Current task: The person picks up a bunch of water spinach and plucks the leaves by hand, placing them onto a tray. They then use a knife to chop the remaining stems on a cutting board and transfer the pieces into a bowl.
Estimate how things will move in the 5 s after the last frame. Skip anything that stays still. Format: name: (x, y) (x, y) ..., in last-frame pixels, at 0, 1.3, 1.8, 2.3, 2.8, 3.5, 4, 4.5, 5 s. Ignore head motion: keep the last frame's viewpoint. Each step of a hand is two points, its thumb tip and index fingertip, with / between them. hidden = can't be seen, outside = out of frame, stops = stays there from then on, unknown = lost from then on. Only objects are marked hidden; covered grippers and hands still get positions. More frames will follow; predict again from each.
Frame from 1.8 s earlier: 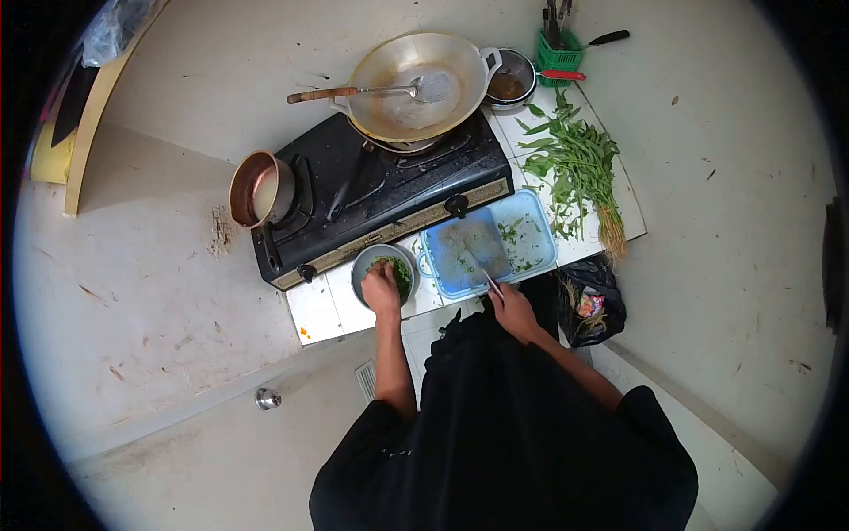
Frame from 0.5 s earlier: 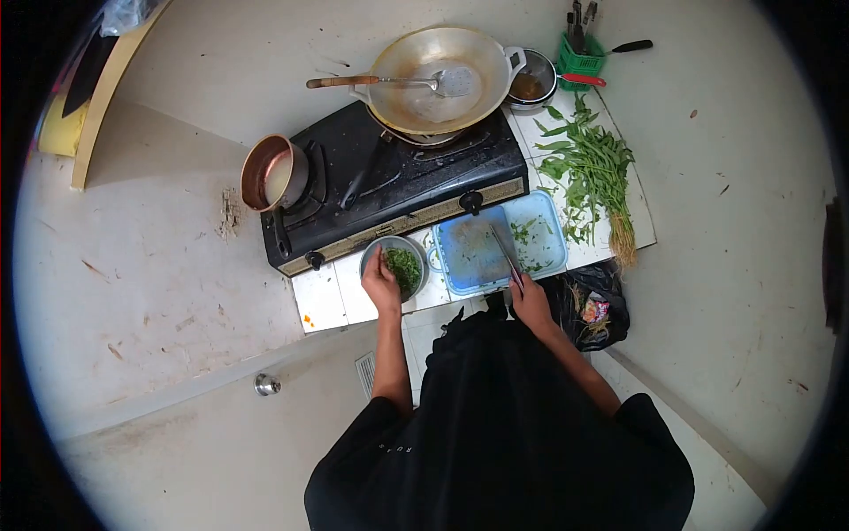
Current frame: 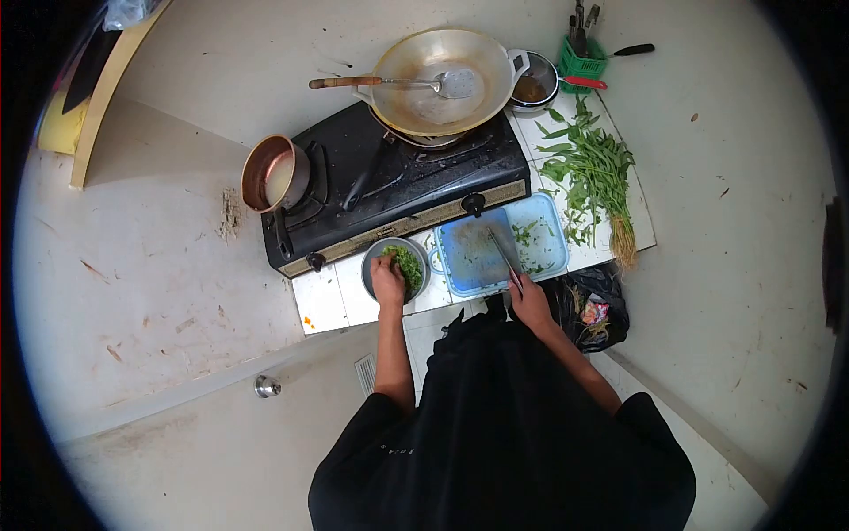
red-handled kitchen knife: (507, 260) (597, 235) stops
long water spinach stalk: (577, 214) (577, 214) (579, 210) (546, 211) (533, 242) (541, 244) (545, 242) (547, 245) (573, 239)
left hand: (393, 259)/(392, 252) (487, 253)/(487, 247) (505, 253)/(505, 248) (522, 248)/(523, 243) (529, 237)/(529, 236) (539, 244)/(539, 238) (532, 253)/(537, 249) (538, 251)/(537, 249) (533, 214)/(530, 203)
right hand: (511, 280)/(518, 278) (550, 233)/(561, 220) (579, 227)/(582, 220) (548, 242)/(542, 233) (531, 267)/(532, 262) (547, 271)/(546, 262) (549, 265)/(545, 259) (556, 260)/(552, 258) (570, 255)/(570, 250)

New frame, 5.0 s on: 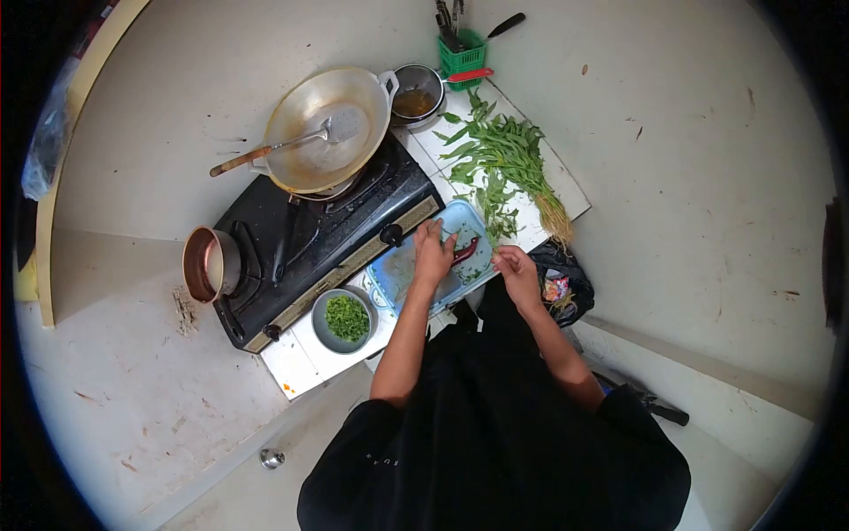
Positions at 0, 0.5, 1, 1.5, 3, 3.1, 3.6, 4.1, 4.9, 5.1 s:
long water spinach stalk: (495, 236) (476, 248) (477, 243) (473, 235) (480, 232) (477, 233) (472, 237) (474, 237) (475, 245) (474, 246)
left hand: (448, 227)/(442, 216) (474, 243)/(476, 245) (471, 243)/(474, 248) (467, 228)/(468, 236) (463, 238)/(460, 243) (454, 232)/(453, 234) (470, 229)/(471, 238) (472, 232)/(471, 239) (462, 226)/(462, 232) (440, 223)/(438, 225)
right hand: (496, 253)/(496, 248) (480, 260)/(481, 254) (486, 249)/(483, 248) (479, 241)/(477, 243) (487, 239)/(483, 236) (486, 242)/(485, 237) (480, 252)/(479, 247) (479, 247)/(478, 249) (484, 253)/(482, 252) (481, 254)/(478, 255)

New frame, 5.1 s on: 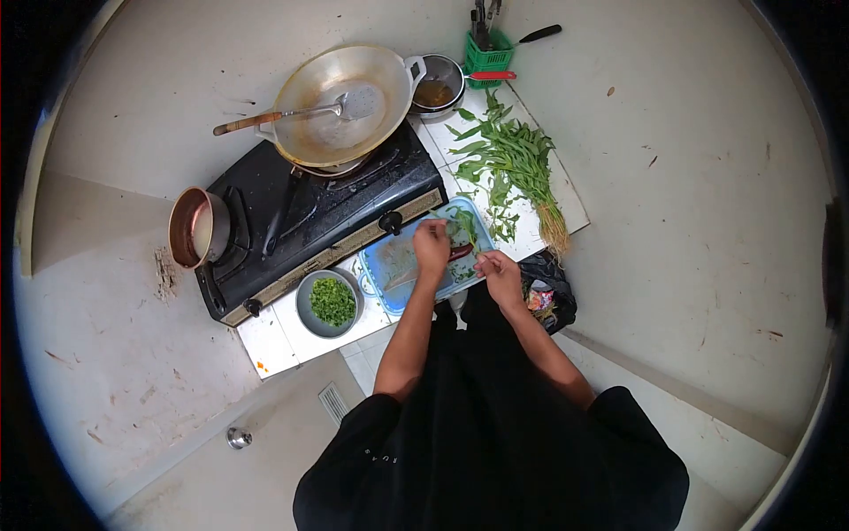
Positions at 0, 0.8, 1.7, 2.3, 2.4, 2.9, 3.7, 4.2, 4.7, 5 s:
long water spinach stalk: (475, 246) (478, 241) (486, 234) (488, 240) (489, 240) (505, 240) (494, 239) stops
left hand: (443, 217)/(440, 219) (469, 234)/(472, 236) (443, 220)/(438, 221) (484, 229)/(482, 240) (487, 234)/(483, 246) (457, 226)/(455, 233) (484, 227)/(484, 227) (481, 226)/(484, 230) (477, 227)/(473, 223) (489, 232)/(484, 222)
right hand: (480, 255)/(476, 254) (490, 246)/(477, 251) (491, 234)/(481, 244) (490, 244)/(482, 248) (490, 243)/(483, 246) (500, 242)/(496, 244) (496, 249)/(493, 249) (492, 239)/(489, 239) stops

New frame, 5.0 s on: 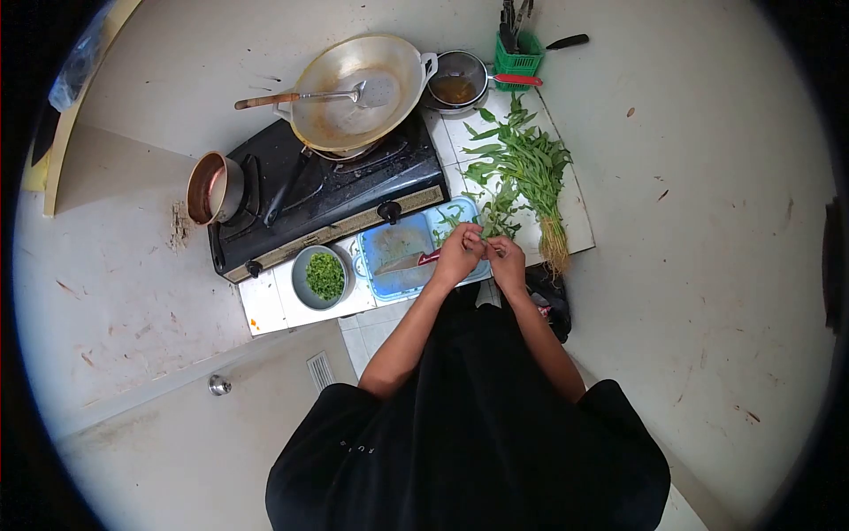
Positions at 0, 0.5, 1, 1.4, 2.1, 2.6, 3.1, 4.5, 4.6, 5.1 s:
left hand: (480, 237)/(478, 227) (465, 222)/(460, 231) (472, 228)/(463, 230) (471, 226)/(462, 231) (444, 220)/(433, 227) (470, 228)/(465, 231) (479, 240)/(475, 244) (462, 223)/(470, 205) (467, 231)/(478, 215) (466, 228)/(464, 226)

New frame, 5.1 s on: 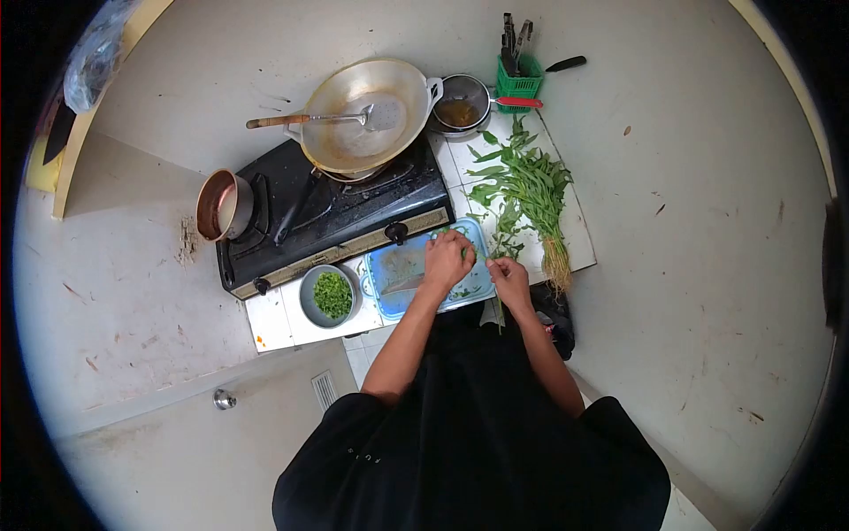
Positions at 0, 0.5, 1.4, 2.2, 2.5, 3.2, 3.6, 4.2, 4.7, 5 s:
long water spinach stalk: (496, 268) (506, 271) (489, 283) (400, 263) (389, 256) stops
thin water spinach stalk: hidden hidden hidden hidden (504, 220) (506, 212) (515, 225) (525, 240) (518, 245) (534, 238)
left hand: (471, 248)/(469, 246) (476, 241)/(477, 239) (494, 273)/(492, 275) (398, 268)/(396, 262) (389, 271)/(382, 261) (416, 275)/(413, 269) (488, 232)/(478, 216) (492, 244)/(492, 244) (500, 255)/(500, 257) (484, 255)/(483, 258)
right hand: (489, 259)/(490, 267) (503, 257)/(496, 262) (502, 241)/(493, 244) (502, 241)/(504, 238) (498, 215)/(503, 206) (509, 211)/(505, 209) (520, 223)/(514, 218) (528, 241)/(522, 236) (524, 241)/(518, 238) (533, 235)/(527, 234)

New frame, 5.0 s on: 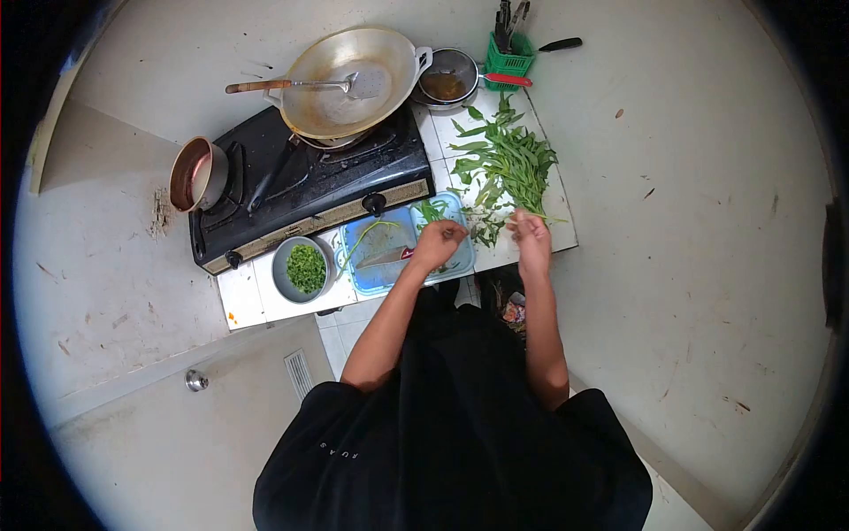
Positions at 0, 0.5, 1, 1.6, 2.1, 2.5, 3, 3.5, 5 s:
thin water spinach stalk: (517, 214) (507, 210) (509, 215) (515, 209) (470, 223) (400, 227) (380, 235) stops
left hand: (465, 229)/(464, 232) (459, 219)/(464, 189) (478, 234)/(480, 228) (434, 207)/(431, 197) (467, 225)/(464, 213) (401, 229)/(401, 224) (382, 239)/(376, 231) (383, 235)/(380, 228) (447, 205)/(453, 209)
right hand: (517, 211)/(510, 210) (506, 215)/(499, 213) (504, 215)/(500, 219) (515, 210)/(511, 214) (462, 233)/(460, 234) (485, 222)/(484, 217) (517, 179)/(519, 177) (528, 169)/(531, 168) (477, 223)/(467, 219)

